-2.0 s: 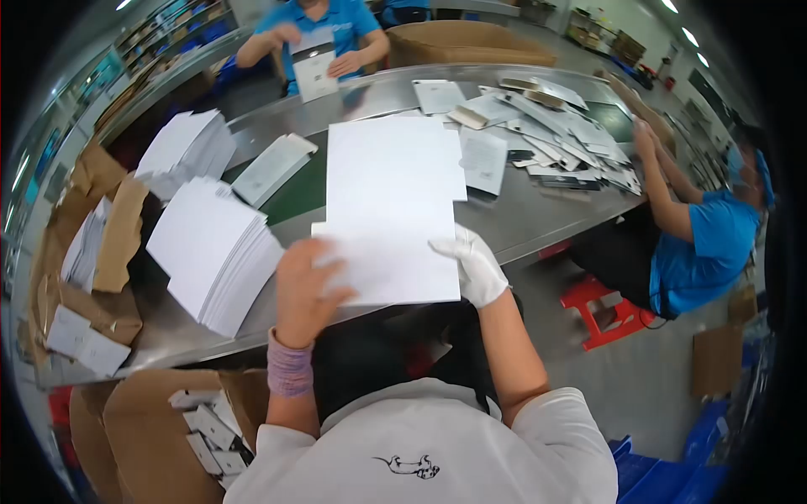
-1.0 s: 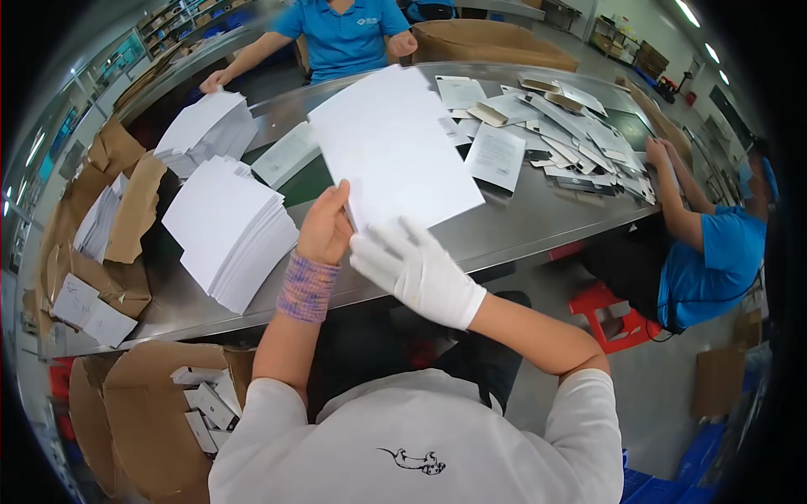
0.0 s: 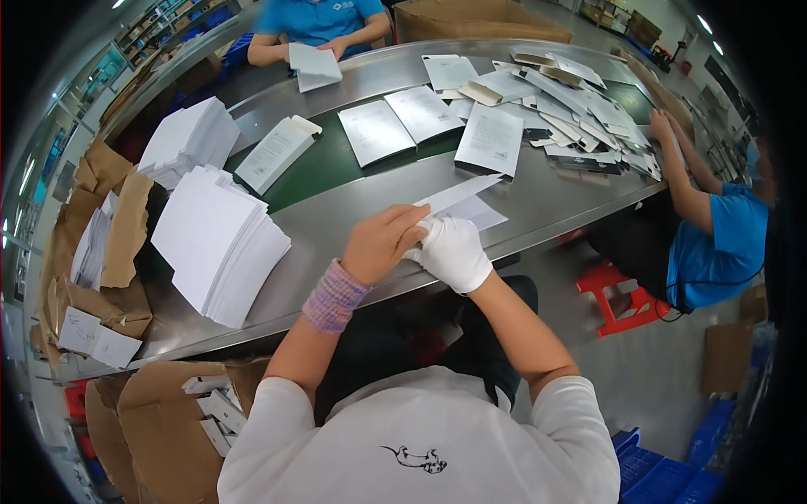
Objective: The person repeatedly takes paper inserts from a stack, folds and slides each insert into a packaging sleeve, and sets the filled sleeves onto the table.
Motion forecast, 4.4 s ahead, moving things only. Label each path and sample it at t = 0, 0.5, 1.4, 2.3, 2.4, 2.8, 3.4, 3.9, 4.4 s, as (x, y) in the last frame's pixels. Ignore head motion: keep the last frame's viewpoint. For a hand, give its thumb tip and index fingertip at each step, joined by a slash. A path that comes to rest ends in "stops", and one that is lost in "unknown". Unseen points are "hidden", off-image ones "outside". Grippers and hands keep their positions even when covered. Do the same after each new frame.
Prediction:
white folding paper insert: (460, 205) (483, 201) (517, 234) (534, 120) (499, 113) (446, 123) (441, 145) (384, 173) hidden
silver packaging sleeve: (489, 140) (489, 140) (489, 140) (450, 203) (427, 216) (413, 225) (417, 239) (420, 231) (326, 231)
left hand: (419, 226)/(426, 204) (434, 210)/(437, 187) (476, 201)/(483, 209) (422, 230)/(426, 202) (408, 242)/(411, 213) (395, 253)/(400, 224) (396, 262)/(400, 233) (394, 260)/(397, 233) (328, 278)/(329, 260)
right hand: (406, 246)/(414, 228) (425, 218)/(442, 192) (529, 204)/(520, 192) (527, 156)/(534, 130) (494, 159)/(512, 127) (449, 182)/(465, 147) (456, 212)/(463, 181) (434, 133)/(422, 97) (422, 234)/(419, 202)

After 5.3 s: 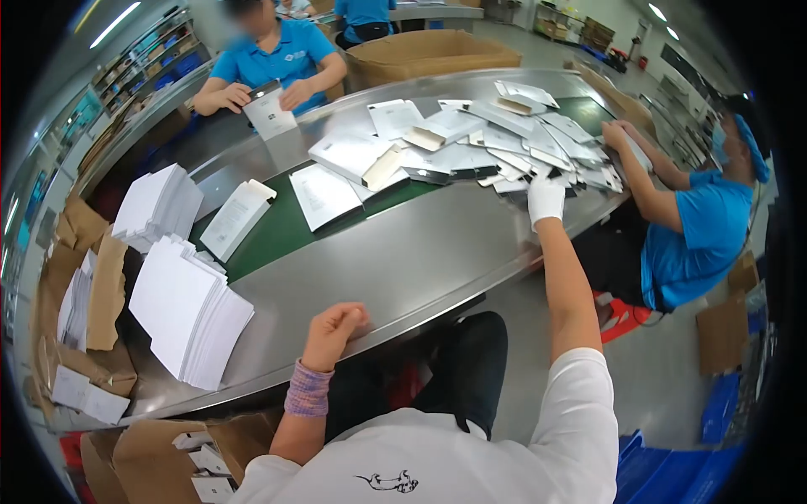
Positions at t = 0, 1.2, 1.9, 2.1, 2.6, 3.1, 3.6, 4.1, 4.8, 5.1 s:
silver packaging sleeve: hidden (382, 306) (382, 304) (325, 324) (359, 313) (369, 331) (380, 352) (376, 382) (375, 400) (373, 400)
left hand: (351, 311)/(360, 308) (343, 312)/(353, 296) (391, 389)/(336, 309) (353, 398)/(341, 316) (310, 348)/(305, 322) (344, 370)/(350, 352) (342, 366)/(355, 349) (336, 370)/(345, 342) (345, 360)/(352, 350) (340, 358)/(348, 349)
right hand: (539, 188)/(541, 181) (376, 377)/(372, 368) (380, 371)/(369, 334) (350, 392)/(347, 323) (379, 339)/(391, 311) (372, 358)/(380, 326) (412, 320)/(411, 310) (394, 345)/(393, 320) (382, 357)/(383, 348) (373, 349)/(372, 345)

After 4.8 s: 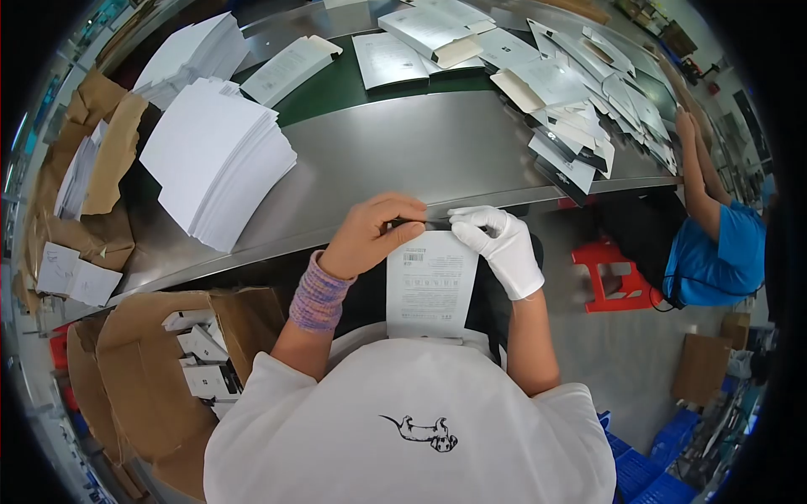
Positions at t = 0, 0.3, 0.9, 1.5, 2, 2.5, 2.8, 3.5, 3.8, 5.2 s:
silver packaging sleeve: (430, 282) (426, 281) (410, 157) (329, 69) stops
silver packaging sleeve: hidden hidden (568, 163) (576, 171) (603, 178) (479, 179) (478, 174) (462, 209) (458, 228) (439, 278)
left hand: (415, 224)/(423, 215) (406, 221)/(414, 215) (326, 134)/(338, 124) (335, 138)/(343, 133) (404, 185)/(420, 181) (442, 218)/(450, 194) (433, 202)/(423, 161) (438, 211)/(440, 184) (434, 226)/(421, 152) (417, 220)/(424, 215)
right hand: (457, 230)/(457, 221) (449, 218)/(445, 214) (515, 187)/(512, 173) (583, 189)/(587, 187) (606, 203)/(601, 213) (482, 235)/(495, 218) (506, 205)/(507, 193) (490, 213)/(509, 183) (494, 226)/(514, 171) (469, 225)/(462, 218)

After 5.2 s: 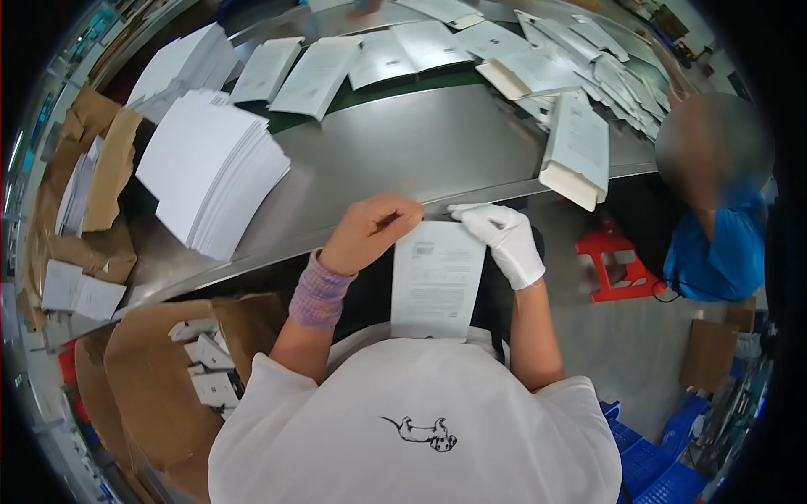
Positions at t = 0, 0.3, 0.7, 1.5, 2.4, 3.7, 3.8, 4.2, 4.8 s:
silver packaging sleeve: (436, 277) (441, 276) (441, 278) (397, 41) stops
silver packaging sleeve: (575, 150) (575, 150) (575, 150) (581, 153) (366, 112) (384, 111) (391, 113) (388, 112) (386, 142)
silver packaging sleeve: hidden hidden hidden hidden hidden (563, 130) (557, 133) (551, 155) (523, 165)
left hand: (410, 220)/(418, 214) (420, 215)/(424, 208) (414, 235)/(424, 224) (337, 106)/(329, 102) (433, 161)/(436, 126) (426, 147)/(431, 138) (430, 147)/(435, 138) (423, 150)/(429, 133) (470, 182)/(467, 160)
right hand: (464, 222)/(457, 215) (468, 213)/(462, 209) (471, 225)/(461, 220) (596, 181)/(618, 183) (554, 146)/(573, 132) (583, 153)/(588, 139) (583, 162)/(587, 145) (576, 197)/(584, 167) (544, 225)/(571, 184)

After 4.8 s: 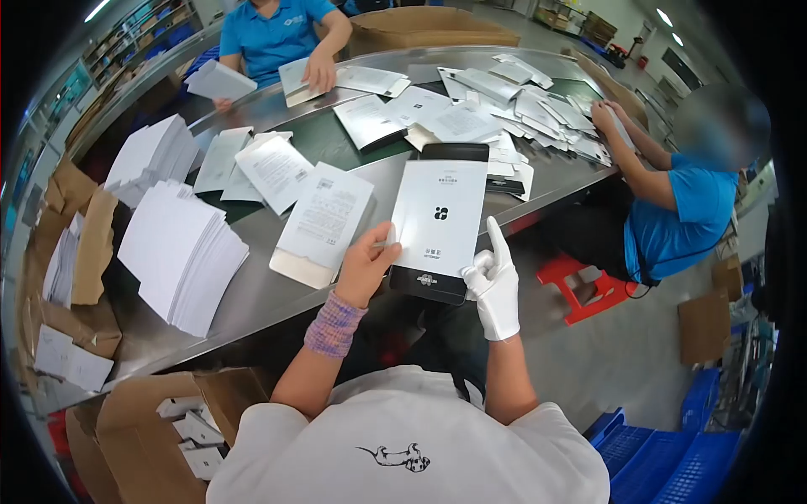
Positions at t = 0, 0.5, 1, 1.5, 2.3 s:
silver packaging sleeve: (440, 220) (419, 199) (426, 221) (436, 230) (431, 283)
left hand: (397, 246)/(394, 226) (414, 265)/(386, 216) (395, 257)/(377, 223) (418, 285)/(408, 257) (399, 282)/(381, 225)
right hand: (465, 269)/(489, 226) (433, 267)/(438, 236) (447, 244)/(452, 225) (435, 267)/(459, 228) (460, 253)/(487, 211)

